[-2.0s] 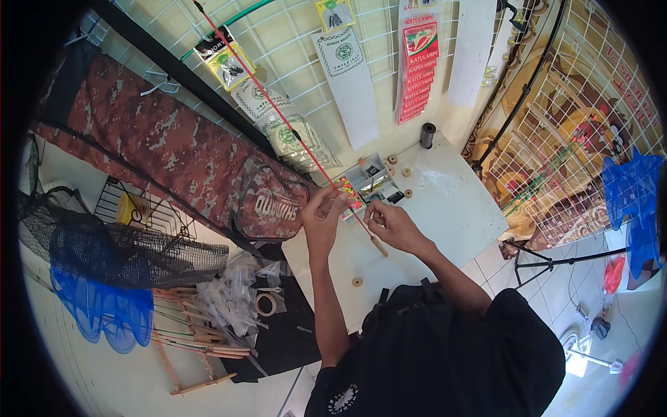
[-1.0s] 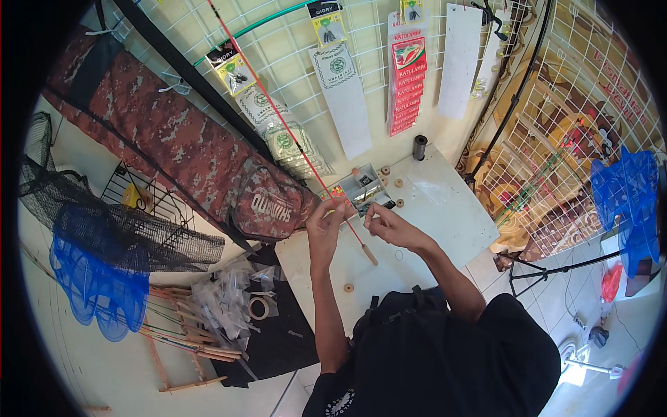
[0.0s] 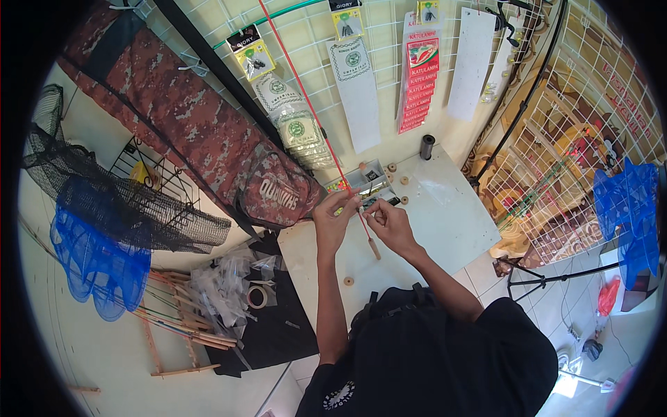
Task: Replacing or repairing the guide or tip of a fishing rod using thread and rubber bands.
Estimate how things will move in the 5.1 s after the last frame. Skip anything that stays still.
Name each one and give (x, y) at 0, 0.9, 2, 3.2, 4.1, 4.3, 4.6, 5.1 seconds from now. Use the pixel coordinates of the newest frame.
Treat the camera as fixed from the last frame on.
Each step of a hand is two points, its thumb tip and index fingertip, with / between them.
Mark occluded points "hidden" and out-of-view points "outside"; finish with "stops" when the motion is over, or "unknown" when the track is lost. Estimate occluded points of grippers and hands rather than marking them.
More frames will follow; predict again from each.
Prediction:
thin red fishing rod with wooden handle: (321, 127) (319, 127) (310, 127) (302, 120) (295, 116) (301, 115) (308, 111) (312, 109)
right hand: (365, 216)/(371, 216) (360, 211)/(361, 212) (366, 215)/(366, 208) (357, 217)/(357, 207) (377, 198)/(375, 191) (376, 174)/(375, 165) (350, 159)/(349, 151) (346, 154)/(349, 139)

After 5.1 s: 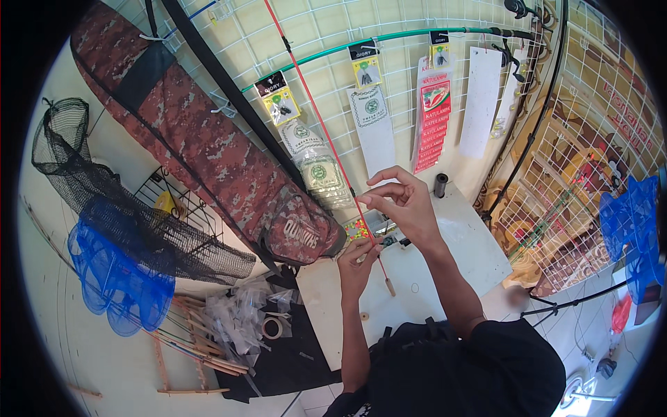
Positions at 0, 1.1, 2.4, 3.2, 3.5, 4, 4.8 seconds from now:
thin red fishing rod with wooden handle: (333, 152) (341, 144) (340, 141) (338, 137) (349, 131) (363, 130) (330, 170)
left hand: (379, 248)/(379, 238) (382, 248)/(382, 238) (383, 248)/(383, 238) (384, 247)/(383, 236) (384, 250)/(385, 238) (387, 242)/(386, 232) (363, 242)/(362, 231)
right hand: (368, 200)/(370, 185) (367, 197)/(382, 180) (367, 196)/(364, 185) (366, 190)/(367, 184) (371, 186)/(373, 183) (377, 153)/(373, 154) (382, 262)/(380, 249)

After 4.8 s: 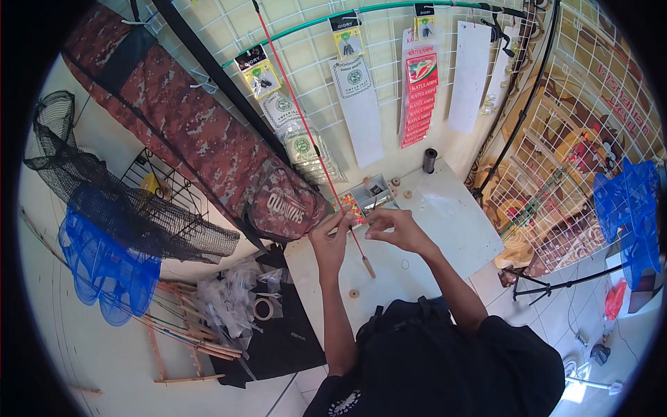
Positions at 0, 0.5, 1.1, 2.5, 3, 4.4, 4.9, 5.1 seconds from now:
thin red fishing rod with wooden handle: (314, 144) (308, 147) (304, 148) (291, 148) (294, 153) (303, 127) (307, 116) (299, 113)
left hand: (349, 216)/(348, 205) (341, 217)/(340, 206) (340, 218)/(339, 207) (335, 220)/(335, 210) (334, 219)/(336, 209) (347, 214)/(342, 204) stops
right hand: (369, 237)/(367, 223) (367, 241)/(366, 238) (368, 231)/(363, 217) (375, 203)/(370, 196) (383, 225)/(387, 220) (357, 215)/(361, 209) (355, 212)/(358, 206) (363, 218)/(367, 213)

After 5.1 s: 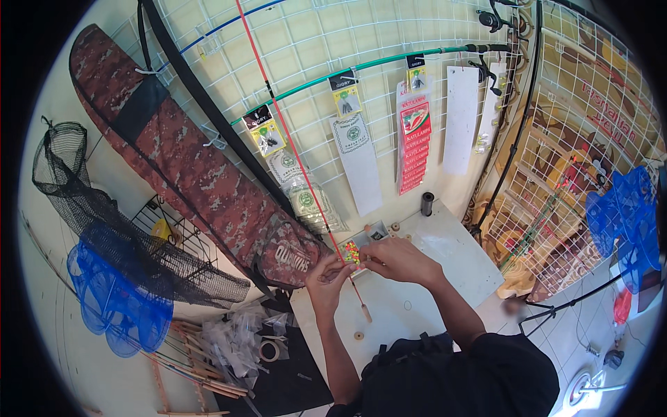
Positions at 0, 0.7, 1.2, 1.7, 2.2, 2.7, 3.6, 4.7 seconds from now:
thin red fishing rod with wooden handle: (302, 169) (305, 168) (291, 171) (282, 184) (297, 180) (302, 180) (304, 178) (318, 177)
right hand: (366, 266)/(369, 261) (360, 271)/(364, 268) (365, 267)/(370, 264) (384, 242)/(387, 242) (347, 238)/(344, 231) (342, 232)/(341, 224) (339, 233)/(342, 232) (343, 239)/(348, 239)

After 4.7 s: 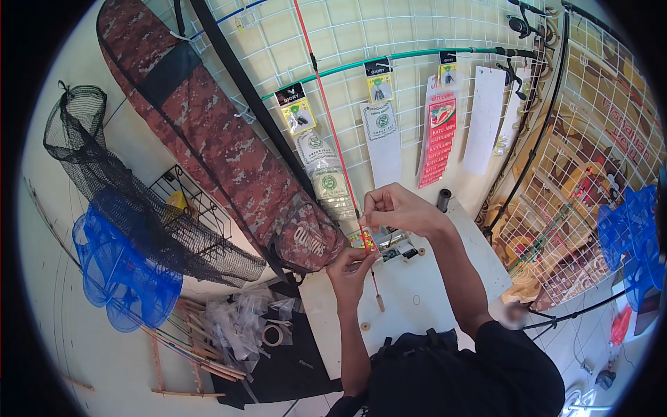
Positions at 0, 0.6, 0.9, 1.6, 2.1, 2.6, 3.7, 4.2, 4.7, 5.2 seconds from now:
thin red fishing rod with wooden handle: (343, 162) (340, 159) (338, 158) (337, 158) (362, 153) (378, 143) (482, 178) (495, 173) (495, 160) (490, 160)
left hand: (375, 256)/(367, 253) (374, 255)/(366, 253) (373, 256)/(366, 253) (372, 251)/(366, 251) (378, 253)/(373, 248) (388, 249)/(383, 245) (392, 293)/(386, 278) (478, 204)/(478, 194) (478, 195)/(478, 183) (476, 192)/(476, 182)
right hand: (367, 224)/(372, 224) (362, 219)/(360, 213) (361, 216)/(360, 203) (360, 211)/(360, 204) (375, 203)/(375, 203) (393, 168)/(388, 171) (482, 187)/(476, 190) (485, 199)/(480, 199) (484, 193)/(479, 190) (484, 190)/(487, 186)

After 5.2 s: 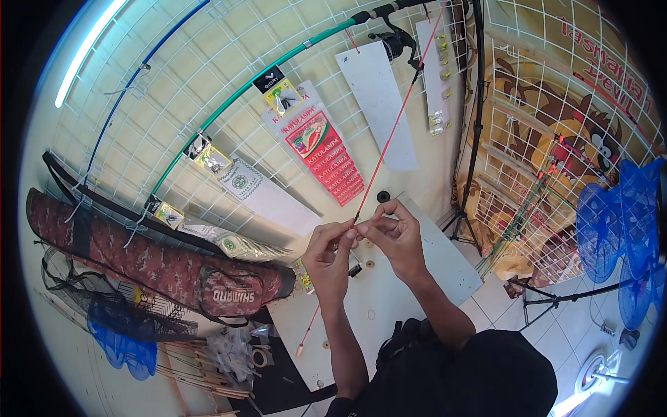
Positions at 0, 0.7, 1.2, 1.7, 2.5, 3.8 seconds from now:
thin red fishing rod with wooden handle: (372, 181) (384, 187) (394, 192) stops
left hand: (353, 233)/(350, 220) (363, 240)/(360, 228) (370, 245)/(367, 234) (372, 248)/(368, 235) (369, 242)/(365, 229) unknown
right hand: (365, 228)/(374, 217) (374, 235)/(398, 223) (381, 238)/(402, 224) (383, 241)/(402, 226) (379, 233)/(375, 220) (381, 231)/(387, 215)

